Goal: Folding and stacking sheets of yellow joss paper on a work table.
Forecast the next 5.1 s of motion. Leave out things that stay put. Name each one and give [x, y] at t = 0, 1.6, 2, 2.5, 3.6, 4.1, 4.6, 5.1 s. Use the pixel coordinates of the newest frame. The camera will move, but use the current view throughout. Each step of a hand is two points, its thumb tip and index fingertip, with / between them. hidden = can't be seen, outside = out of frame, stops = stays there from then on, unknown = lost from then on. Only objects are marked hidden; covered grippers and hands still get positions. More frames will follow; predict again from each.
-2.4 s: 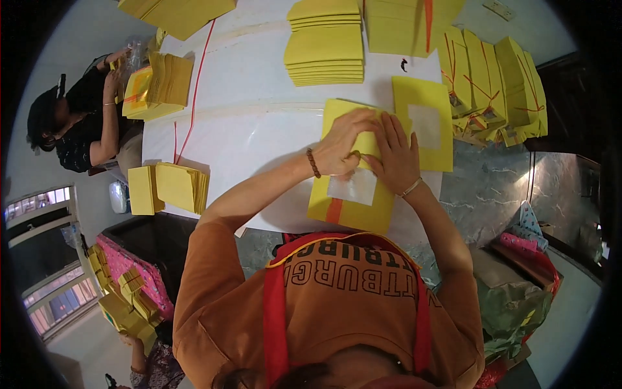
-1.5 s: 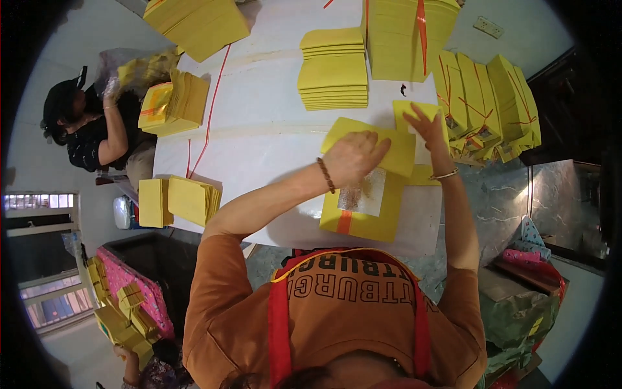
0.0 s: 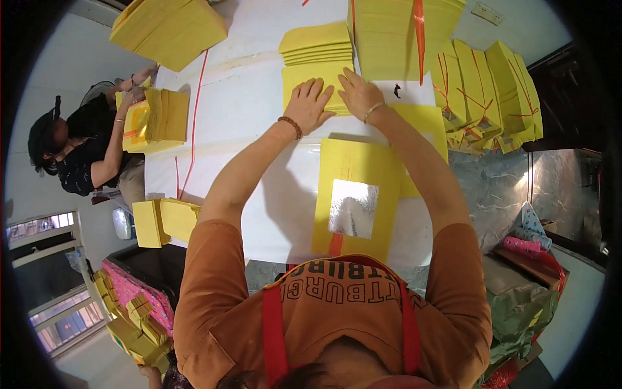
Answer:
yellow joss paper sheet: [356, 199] [358, 190] [358, 191] [358, 188] [361, 191] [355, 214] [356, 195] [355, 196]
left hand: [331, 114]/[330, 88] [328, 247]/[335, 232] [328, 242]/[326, 237] [322, 230]/[323, 227] [328, 218]/[341, 201] [321, 235]/[328, 221] [325, 207]/[323, 186] [322, 190]/[311, 160]
right hand: [340, 90]/[339, 78] [365, 214]/[363, 195] [360, 216]/[360, 197] [369, 211]/[363, 197] [381, 214]/[371, 204] [376, 238]/[372, 228] [380, 212]/[389, 196] [379, 209]/[386, 194]

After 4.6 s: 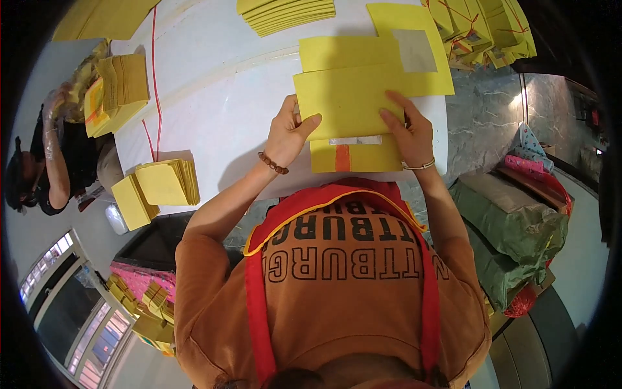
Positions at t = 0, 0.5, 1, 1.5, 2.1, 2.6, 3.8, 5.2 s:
yellow joss paper sheet: [350, 102] [349, 102] [349, 104] [352, 102] [351, 98] outside outside outside
left hand: [317, 118]/[310, 97] [310, 95]/[290, 61] [369, 118]/[370, 86] [345, 108]/[344, 72] [351, 124]/[360, 98] outside [279, 1]/outside [274, 7]/outside
right hand: [384, 113]/[389, 96] [381, 112]/[385, 95] [381, 113]/[385, 97] [355, 125]/[361, 80] [361, 123]/[360, 78] [409, 50]/[402, 30] outside outside

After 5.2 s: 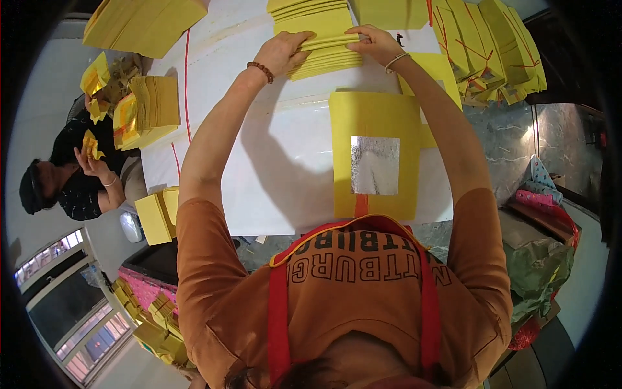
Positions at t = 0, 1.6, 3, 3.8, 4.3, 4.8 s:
yellow joss paper sheet: [315, 24] [313, 28] [314, 29] [313, 29] [318, 24] [259, 113]
left hand: [306, 53]/[309, 36] [301, 66]/[315, 36] [299, 70]/[315, 38] [311, 60]/[314, 38] [303, 42]/[311, 27] [245, 134]/[250, 114]
right hand: [347, 46]/[345, 34] [342, 55]/[342, 34] [349, 57]/[333, 24] [335, 53]/[337, 30] [346, 41]/[352, 14] [390, 66]/[385, 48]

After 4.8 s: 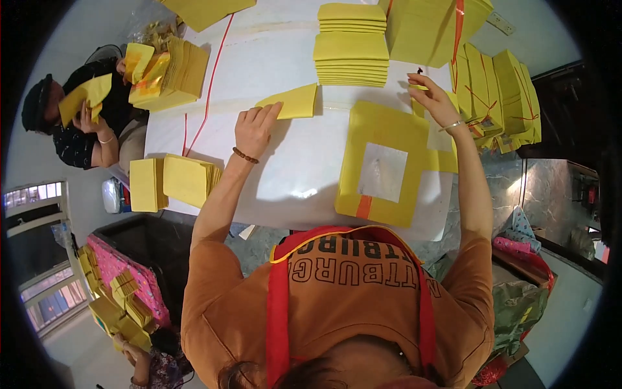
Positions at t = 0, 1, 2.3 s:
yellow joss paper sheet: [287, 103] [284, 102] [291, 39]
left hand: [267, 119]/[279, 101] [277, 119]/[283, 104] [293, 57]/[296, 44]
right hand: [412, 92]/[409, 76] [439, 122]/[439, 109] [436, 148]/[438, 138]

